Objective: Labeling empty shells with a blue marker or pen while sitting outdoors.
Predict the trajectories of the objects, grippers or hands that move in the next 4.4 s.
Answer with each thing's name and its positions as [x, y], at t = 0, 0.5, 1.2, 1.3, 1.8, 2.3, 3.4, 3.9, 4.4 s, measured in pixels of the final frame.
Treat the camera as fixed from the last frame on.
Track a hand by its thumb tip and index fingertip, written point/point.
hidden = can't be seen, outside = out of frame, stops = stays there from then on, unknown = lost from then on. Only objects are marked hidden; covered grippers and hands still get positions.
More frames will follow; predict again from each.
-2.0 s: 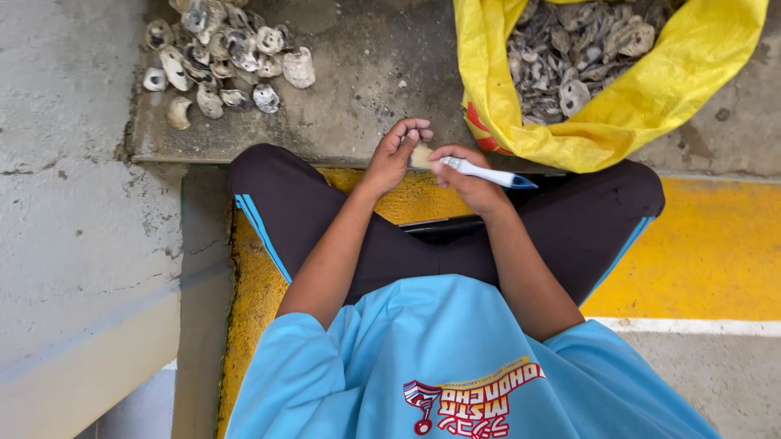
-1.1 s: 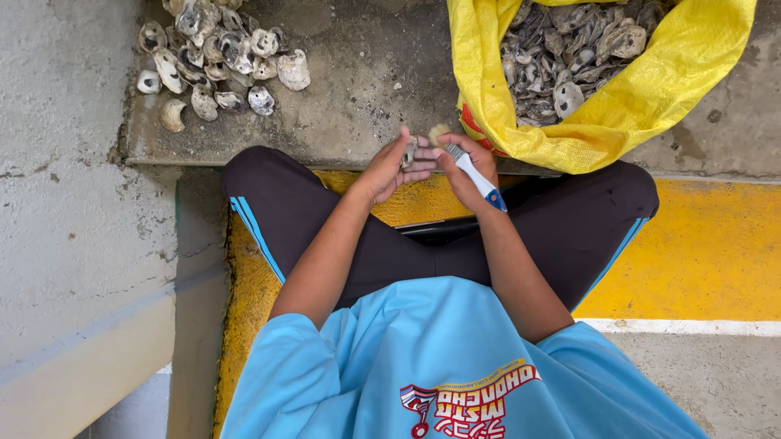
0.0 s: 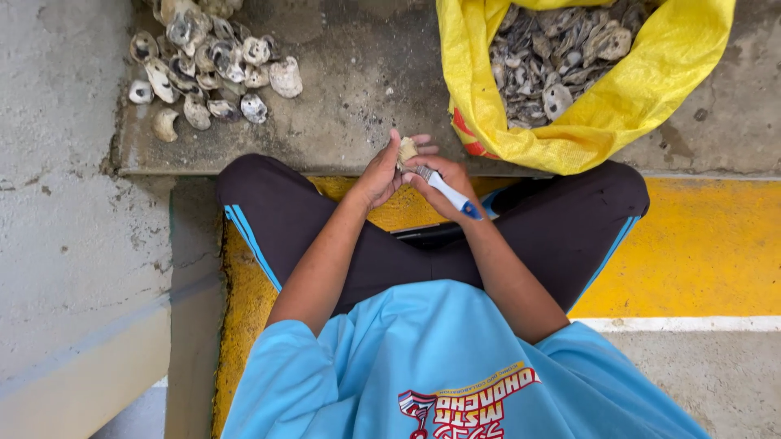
small brush with white and blue handle: [441, 184] [455, 171] [451, 173] stops
right hand: [413, 173]/[413, 160] [425, 167]/[419, 148] [419, 163]/[429, 160] [413, 170]/[423, 166] [415, 165]/[421, 163] [414, 164]/[420, 162] [418, 168]/[425, 163] [417, 168]/[424, 164] [419, 164]/[425, 157]

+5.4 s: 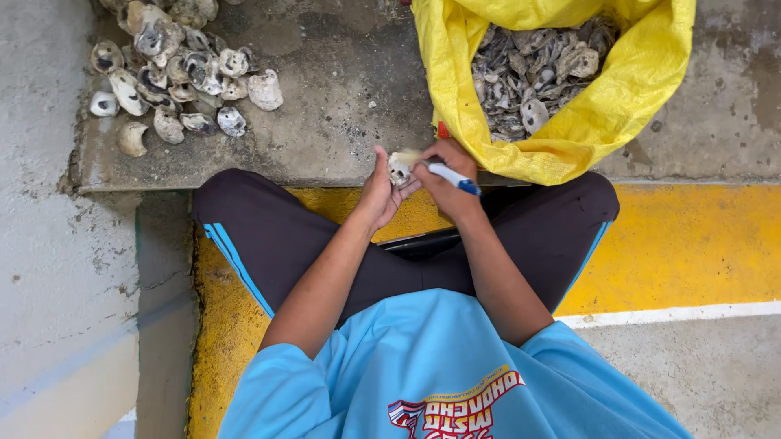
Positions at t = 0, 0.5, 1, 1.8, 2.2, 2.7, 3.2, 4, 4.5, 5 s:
small brush with white and blue handle: [442, 172] [434, 180] [443, 171] [435, 171] [453, 171] [434, 152] [434, 152] [452, 134] [438, 182] [432, 179]
left hand: [376, 148]/[416, 153] [378, 148]/[421, 152] [382, 147]/[424, 148] [384, 149]/[422, 152] [387, 147]/[419, 144] [390, 146]/[411, 135] [389, 144]/[410, 132] [373, 140]/[410, 138] [374, 145]/[405, 141] [379, 148]/[406, 145]
right hand: [413, 168]/[420, 161] [404, 174]/[403, 164] [411, 166]/[414, 161] [413, 164]/[414, 160] [423, 169]/[426, 167] [422, 182]/[424, 171] [423, 172]/[420, 167] [442, 164]/[435, 160] [414, 174]/[416, 170] [403, 177]/[403, 173]

